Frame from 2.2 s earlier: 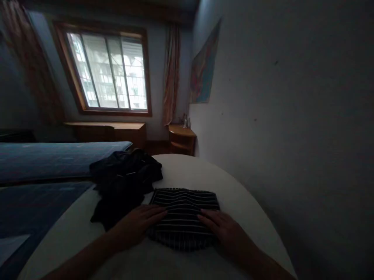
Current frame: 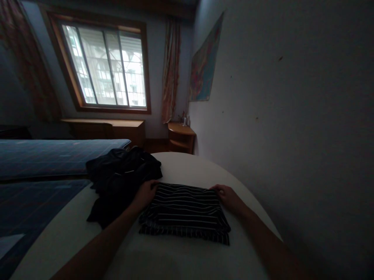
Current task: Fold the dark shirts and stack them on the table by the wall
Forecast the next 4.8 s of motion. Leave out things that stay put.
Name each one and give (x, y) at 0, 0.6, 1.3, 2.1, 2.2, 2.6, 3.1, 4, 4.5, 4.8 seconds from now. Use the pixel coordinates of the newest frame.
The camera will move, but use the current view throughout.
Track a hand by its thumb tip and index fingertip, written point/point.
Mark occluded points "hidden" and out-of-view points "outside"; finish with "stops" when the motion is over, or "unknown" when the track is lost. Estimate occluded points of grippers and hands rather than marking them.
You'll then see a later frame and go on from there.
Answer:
black shirt with white stripes: (185, 212) (185, 212) (184, 206) (212, 175) (214, 174) (220, 174) (221, 179) stops
navy polo shirt with white trim: (118, 166) (118, 166) (118, 166) (118, 166) (118, 166) (118, 166) (118, 166) (118, 166) (107, 164) (100, 164)
left hand: (158, 184)/(161, 183) (166, 203)/(166, 190) (177, 237)/(187, 208) (172, 208)/(171, 194) (172, 208)/(171, 194) (172, 208)/(171, 195) (161, 187)/(164, 180) (115, 160)/(118, 157) unknown
right hand: (213, 190)/(209, 191) (201, 207)/(201, 197) (186, 247)/(176, 206) (197, 180)/(204, 171) (199, 177)/(205, 169) (205, 177)/(212, 170) (184, 189)/(185, 179) (184, 190)/(184, 182) stops

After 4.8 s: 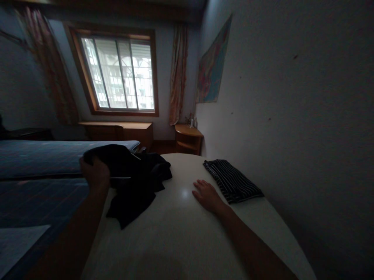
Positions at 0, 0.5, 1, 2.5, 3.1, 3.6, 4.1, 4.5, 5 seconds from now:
navy polo shirt with white trim: (116, 163) (137, 182) (143, 204) (210, 242) (203, 235) (204, 231) (202, 229) (202, 220) (191, 219)
crumpled black shirt: (136, 196) (136, 196) (136, 196) hidden (125, 181) (126, 185) (124, 185) stops
left hand: (93, 156)/(90, 152) (154, 179)/(157, 174) (161, 185)/(162, 178) unknown
right hand: (194, 191)/(194, 184) (165, 213)/(172, 176) (150, 237)/(150, 223) (256, 225)/(246, 206) (210, 256)/(205, 225) (219, 246)/(208, 227) (217, 238)/(207, 220) (218, 223)/(211, 213) (206, 220)/(195, 210)

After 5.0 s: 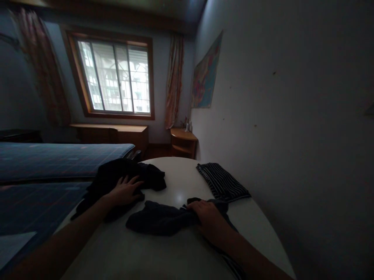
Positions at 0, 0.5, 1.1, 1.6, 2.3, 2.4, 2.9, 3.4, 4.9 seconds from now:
navy polo shirt with white trim: (182, 219) (175, 213) (178, 223) (182, 221) (183, 212) (183, 212) (181, 219) (184, 216) (178, 213)
left hand: (138, 196)/(143, 181) (173, 187)/(176, 186) (169, 182)/(175, 183) (179, 187)/(174, 166) (158, 175)/(164, 162) (160, 175)/(166, 167) (177, 179)/(177, 177) (176, 181)/(172, 183) (168, 176)/(165, 165)
right hand: (196, 220)/(186, 211) (187, 203)/(174, 185) (187, 191)/(183, 184) (190, 167)/(189, 169) (206, 170)/(205, 169) (203, 175)/(200, 171) (181, 185)/(179, 184) (192, 170)/(193, 168) (196, 180)/(193, 175)

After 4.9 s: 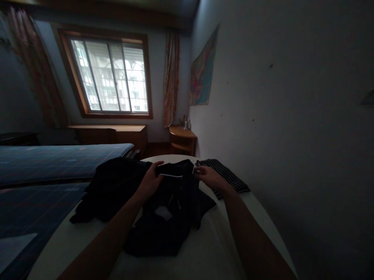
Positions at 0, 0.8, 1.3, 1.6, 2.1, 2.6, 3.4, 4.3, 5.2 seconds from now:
navy polo shirt with white trim: (178, 208) (174, 194) (174, 201) (168, 195) (174, 190) (175, 190) (183, 185) (184, 199) (182, 196)
left hand: (167, 172)/(164, 162) (148, 170)/(150, 161) (167, 199)/(170, 195) (148, 170)/(154, 166) (157, 179)/(161, 174) (164, 192)/(167, 194) (161, 183)/(163, 177) (141, 199)/(140, 188) (154, 213)/(157, 212)
right hand: (195, 176)/(193, 171) (204, 167)/(208, 151) (196, 199)/(193, 184) (204, 172)/(201, 168) (207, 175)/(205, 168) (194, 203)/(191, 203) (206, 181)/(208, 174) (229, 183)/(228, 181) (201, 220)/(197, 220)

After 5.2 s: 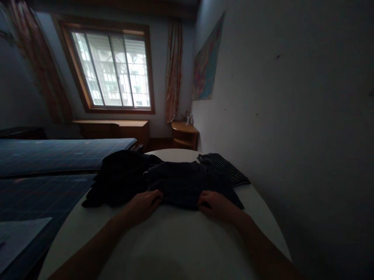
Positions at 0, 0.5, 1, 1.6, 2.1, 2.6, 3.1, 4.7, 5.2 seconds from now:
navy polo shirt with white trim: (184, 187) (182, 189) (185, 196) (182, 210) (186, 216) (184, 215) (184, 207) (184, 204) (183, 200)
left hand: (159, 201)/(161, 200) (143, 206)/(137, 208) (157, 223)/(160, 227) (156, 261)/(157, 264) (146, 220)/(149, 221) (156, 177)/(156, 176) (154, 164)/(154, 165) unknown
right hand: (202, 208)/(198, 209) (205, 210)/(201, 211) (210, 230)/(205, 229) (209, 274)/(204, 274) (235, 228)/(227, 223) (217, 183)/(217, 181) (212, 162)/(213, 162) (228, 173)/(231, 174) (227, 141)/(228, 140)

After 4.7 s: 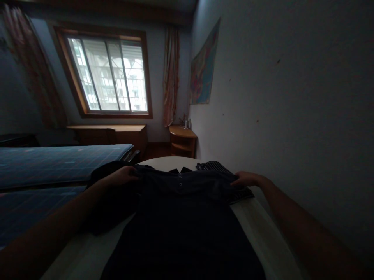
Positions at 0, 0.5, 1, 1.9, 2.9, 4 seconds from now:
right hand: (229, 185)/(233, 186) (228, 151)/(228, 148) (234, 182)/(231, 172) (202, 176)/(200, 176) (201, 192)/(198, 187) (210, 172)/(213, 173)

